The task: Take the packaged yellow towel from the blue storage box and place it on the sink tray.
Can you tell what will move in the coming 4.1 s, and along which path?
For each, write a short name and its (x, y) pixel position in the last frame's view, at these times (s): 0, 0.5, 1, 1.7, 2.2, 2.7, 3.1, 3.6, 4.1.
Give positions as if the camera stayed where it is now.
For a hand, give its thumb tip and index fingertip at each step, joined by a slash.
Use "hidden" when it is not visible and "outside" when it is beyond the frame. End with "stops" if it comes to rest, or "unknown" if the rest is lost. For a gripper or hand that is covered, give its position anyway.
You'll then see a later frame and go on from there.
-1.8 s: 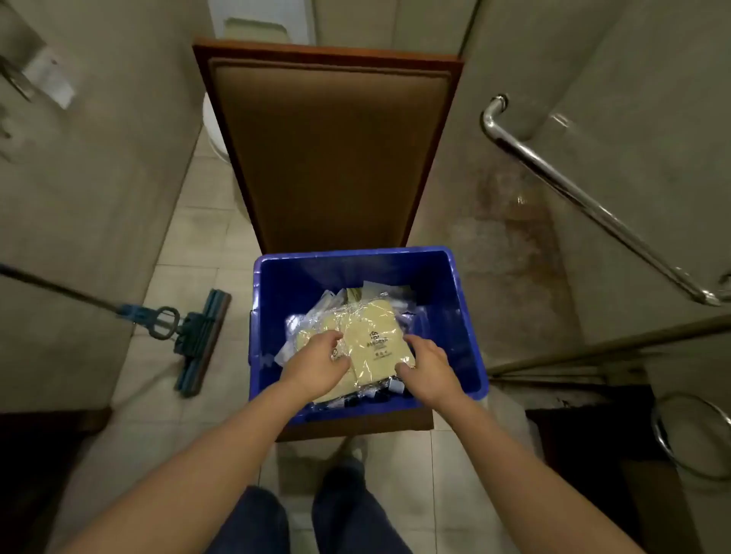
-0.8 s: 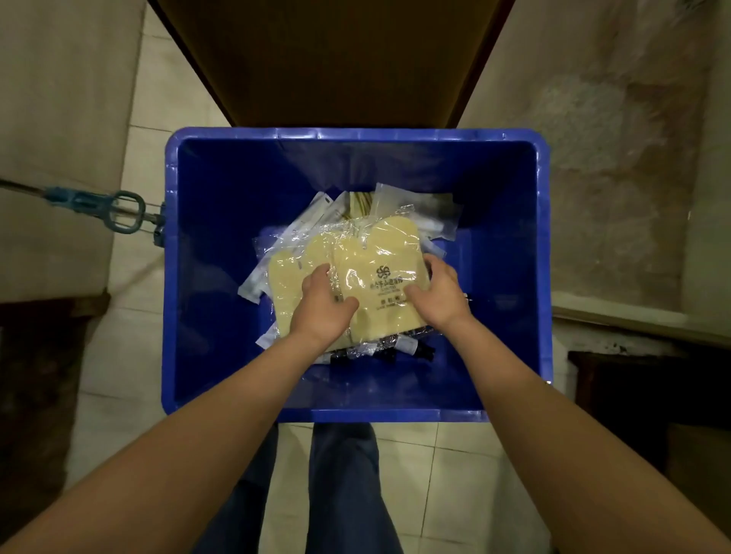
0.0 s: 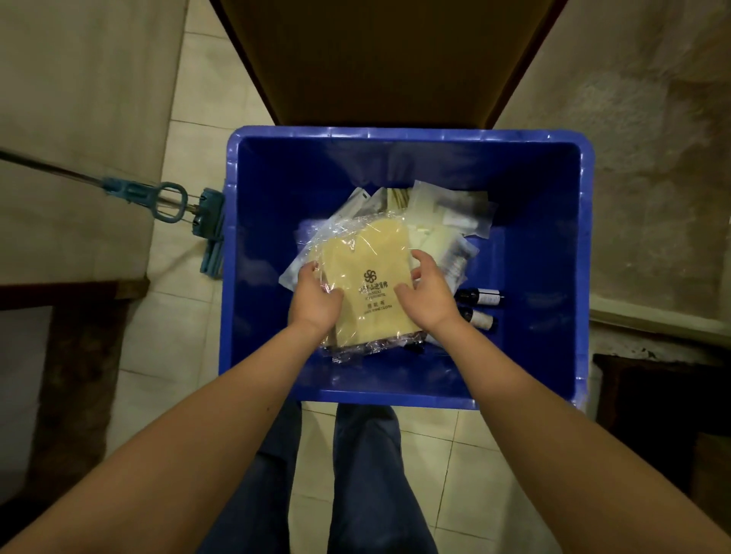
yellow towel in clear wrapper: (368, 283) (355, 287) (353, 287) (376, 303) (408, 484) outside outside hidden hidden
left hand: (337, 289)/(323, 265) (323, 297)/(303, 270) (328, 303)/(291, 261) (347, 323)/(339, 256) (362, 457)/(397, 368) outside outside unknown
right hand: (399, 282)/(414, 248) (388, 294)/(399, 261) (386, 293)/(389, 253) (403, 325)/(432, 266) (424, 523)/(536, 444) outside outside unknown

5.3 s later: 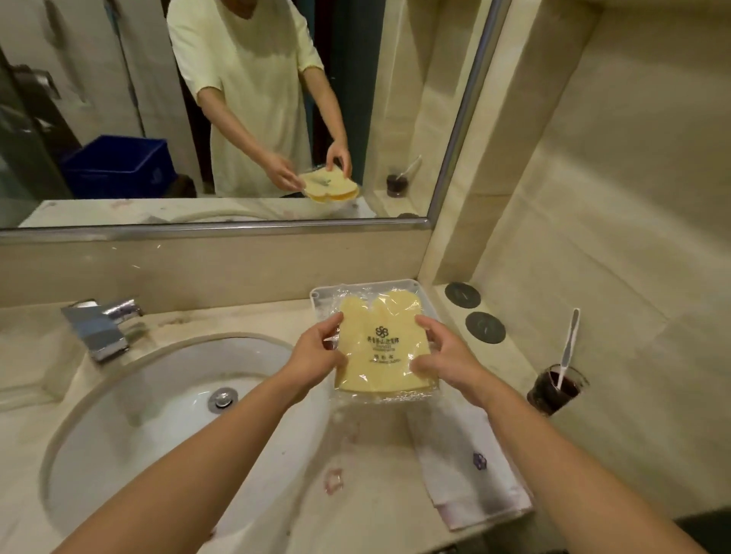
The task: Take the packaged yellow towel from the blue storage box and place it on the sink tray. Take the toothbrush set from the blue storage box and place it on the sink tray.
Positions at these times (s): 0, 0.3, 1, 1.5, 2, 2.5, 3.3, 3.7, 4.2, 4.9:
yellow towel in clear wrapper: (382, 343) (395, 315) (399, 312) (399, 311) (399, 314) (398, 314) (398, 314) (398, 314) hidden hidden
left hand: (340, 367)/(339, 318) (364, 338)/(358, 300) (375, 333)/(368, 303) (379, 332)/(383, 311) (376, 331)/(375, 312) (372, 327)/(367, 309) (232, 457)/(207, 424) outside unknown
right hand: (412, 368)/(414, 319) (420, 328)/(417, 293) (426, 321)/(416, 296) (420, 308)/(409, 291) (420, 321)/(412, 299) (410, 318)/(404, 302) (278, 432)/(264, 385) outside unknown

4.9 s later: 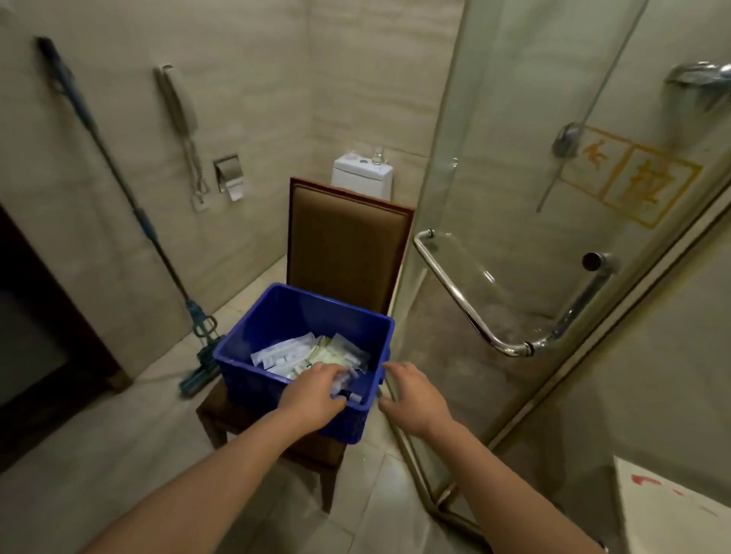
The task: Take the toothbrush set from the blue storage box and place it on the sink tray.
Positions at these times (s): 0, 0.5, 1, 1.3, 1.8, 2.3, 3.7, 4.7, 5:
frosted toiletry packet with small tube: hidden (333, 383) (333, 383) (333, 383) (333, 383) (333, 383) (340, 384) (312, 365) (312, 367)
left hand: (345, 391)/(345, 363) (326, 377)/(320, 352) (311, 359)/(304, 341) (290, 339)/(290, 326) (279, 330)/(284, 321) (302, 352)/(308, 345) (322, 374)/(333, 364) (317, 357)/(311, 353) (316, 360)/(311, 354)
right hand: (376, 394)/(381, 359) (370, 370)/(362, 340) (351, 352)/(345, 329) (333, 339)/(335, 321) (322, 337)/(329, 325) (331, 355)/(342, 348) (342, 373)/(347, 371) (340, 358)/(349, 348) (341, 371)/(346, 351)

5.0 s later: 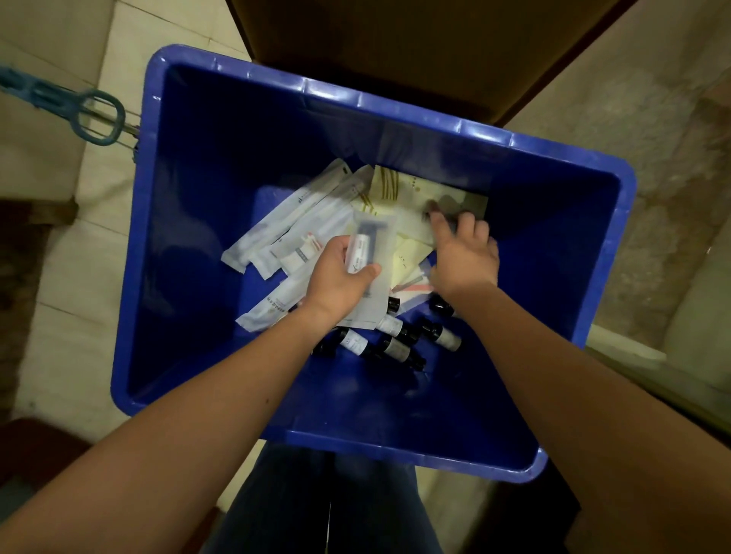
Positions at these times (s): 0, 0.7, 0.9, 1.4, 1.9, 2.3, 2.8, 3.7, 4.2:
frosted toiletry packet with small tube: (368, 271) (362, 270) (359, 275) (333, 298) (261, 390) hidden hidden outside outside
frosted toiletry packet with small tube: (432, 220) (414, 225) (410, 245) (419, 295) (480, 534) hidden hidden outside outside
left hand: (376, 263)/(359, 242) (372, 262)/(350, 241) (369, 267)/(346, 249) (347, 289)/(324, 261) (304, 346)/(289, 283) unknown
right hand: (430, 263)/(436, 208) (429, 265)/(430, 221) (418, 272)/(421, 238) (434, 305)/(447, 255) (500, 526)/(437, 472) unknown

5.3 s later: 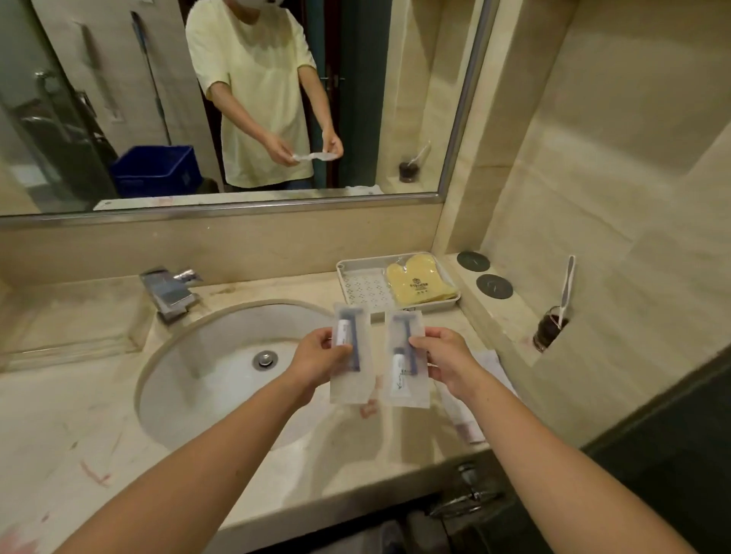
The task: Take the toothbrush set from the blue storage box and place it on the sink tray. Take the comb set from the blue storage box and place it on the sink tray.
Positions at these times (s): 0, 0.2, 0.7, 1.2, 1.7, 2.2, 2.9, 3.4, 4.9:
frosted toiletry packet with small tube: (352, 354) (368, 315) (402, 271) (404, 281) (405, 281) (405, 279) (405, 279) (405, 279) hidden
frosted toiletry packet with small tube: (407, 358) (412, 321) (431, 274) (426, 278) (425, 280) (423, 276) (423, 276) (423, 276) hidden
left hand: (351, 347)/(349, 334) (366, 311)/(364, 301) (401, 269)/(396, 264) (401, 281)/(396, 276) (401, 282)/(389, 272) (387, 279)/(382, 273) (296, 331)/(285, 327) (161, 479)/(129, 472) unknown
right hand: (411, 341)/(411, 335) (415, 304)/(417, 299) (432, 257)/(435, 254) (430, 263)/(430, 259) (432, 275)/(432, 259) (414, 276)/(409, 265) (318, 323)/(309, 307) (204, 445)/(178, 423) unknown

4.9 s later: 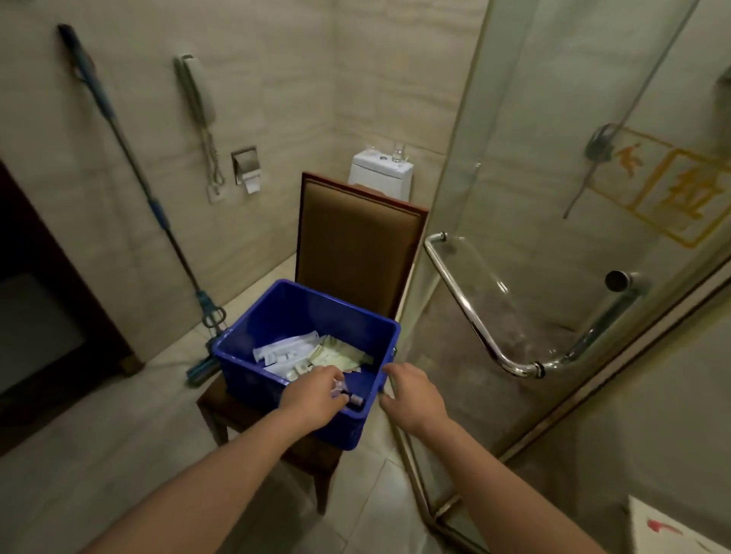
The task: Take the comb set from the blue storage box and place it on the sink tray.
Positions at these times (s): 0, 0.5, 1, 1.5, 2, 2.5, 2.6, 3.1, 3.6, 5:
cream comb box with gold stripes: (336, 360) (336, 360) (336, 360) (336, 360) (336, 360) (336, 360) (336, 360) (343, 363) (327, 354) (310, 331)
cream comb box with gold stripes: (347, 348) (347, 348) (347, 348) (347, 348) (347, 348) (347, 348) (347, 348) (347, 348) (347, 348) (337, 337)
left hand: (348, 392)/(344, 374) (317, 373)/(311, 358) (294, 341)/(290, 330) (289, 317)/(292, 311) (304, 335)/(307, 332) (324, 354)/(326, 349) (330, 357)/(331, 351) (336, 365)/(339, 357) (313, 350)/(312, 351) (299, 337)/(298, 341)
right hand: (380, 390)/(379, 366) (352, 368)/(347, 343) (329, 340)/(329, 322) (324, 333)/(331, 327) (331, 354)/(341, 349) (343, 363)/(350, 362) (345, 365)/(352, 364) (355, 372)/(358, 369) (347, 350)/(349, 348) (336, 349)/(333, 351)

